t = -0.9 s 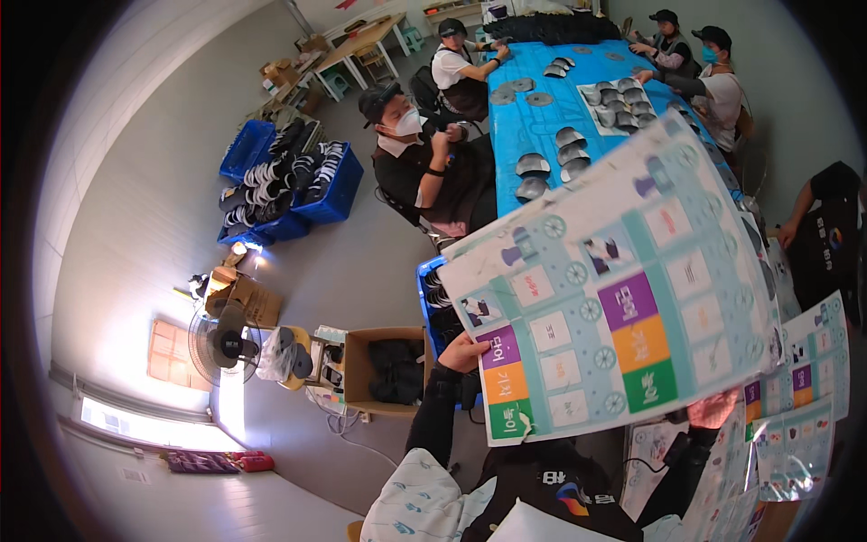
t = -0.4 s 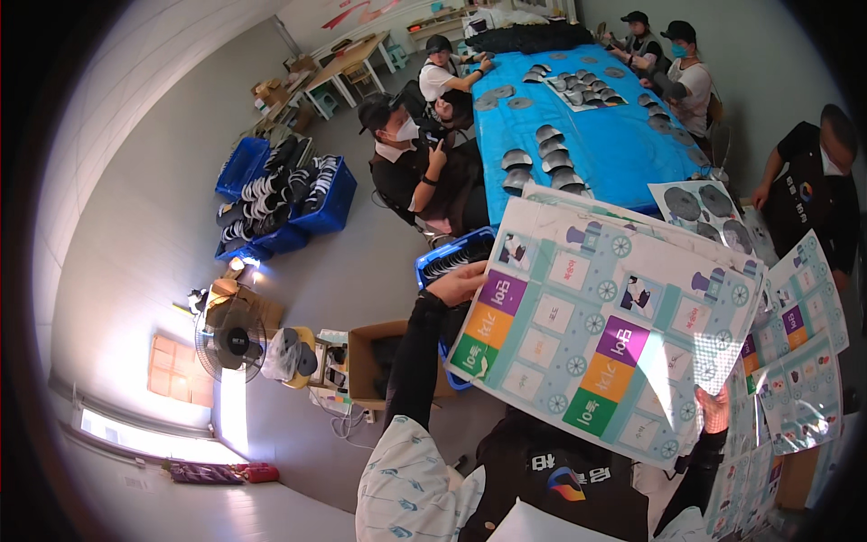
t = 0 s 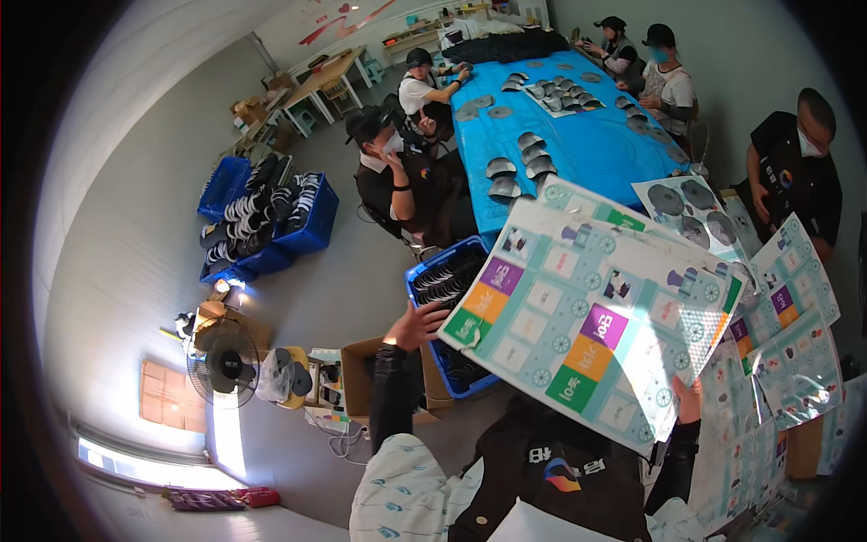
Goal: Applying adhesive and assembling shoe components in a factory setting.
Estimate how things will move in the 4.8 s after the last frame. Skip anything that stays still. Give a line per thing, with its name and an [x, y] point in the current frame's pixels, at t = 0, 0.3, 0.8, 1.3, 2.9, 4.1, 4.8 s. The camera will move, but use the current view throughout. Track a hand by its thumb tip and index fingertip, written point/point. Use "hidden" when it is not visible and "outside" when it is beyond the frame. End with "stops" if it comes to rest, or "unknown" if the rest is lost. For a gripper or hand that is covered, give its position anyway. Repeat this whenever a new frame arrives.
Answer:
laminated train-print sheet: [591, 318] [598, 281] [587, 291] [611, 301] [623, 253] [577, 251] [603, 264]
thin stack of laminated train-print sheets: [616, 217] [631, 246] [650, 291] [662, 299] [637, 312] [700, 262] [709, 256]
left hand: [409, 297]/[441, 301] [511, 353]/[528, 330] [549, 327]/[550, 318] [562, 308]/[566, 303] [554, 277]/[556, 271] [509, 315]/[509, 301] [538, 301]/[540, 290]
right hand: [674, 378]/[677, 362] [659, 358]/[663, 344] [630, 362]/[631, 354] [618, 380]/[625, 371] [615, 347]/[605, 358] [708, 317]/[707, 326] [604, 345]/[603, 341]

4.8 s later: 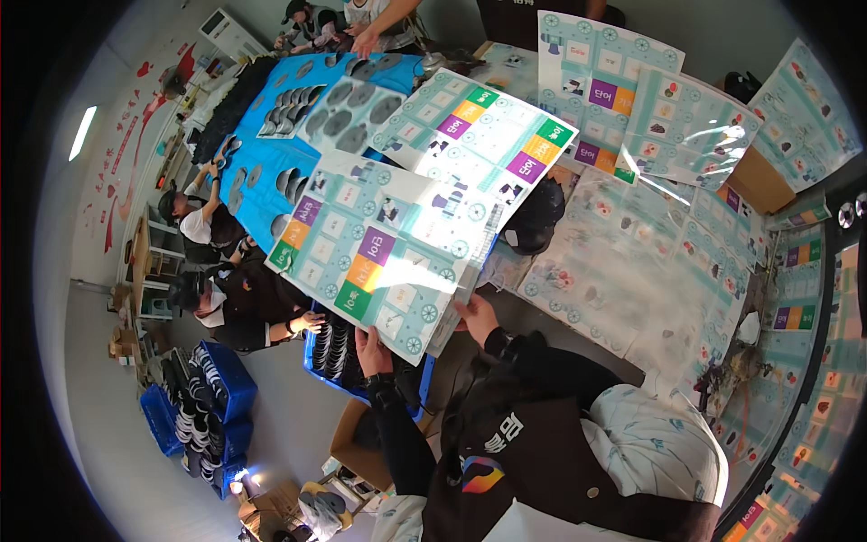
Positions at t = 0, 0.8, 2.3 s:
laminated train-print sheet: [379, 251] [408, 246] [396, 242]
left hand: [370, 323]/[366, 311] [380, 309]/[377, 302] [390, 396]/[391, 388]
right hand: [455, 299]/[454, 294] [523, 191]/[525, 197] [511, 236]/[509, 233]

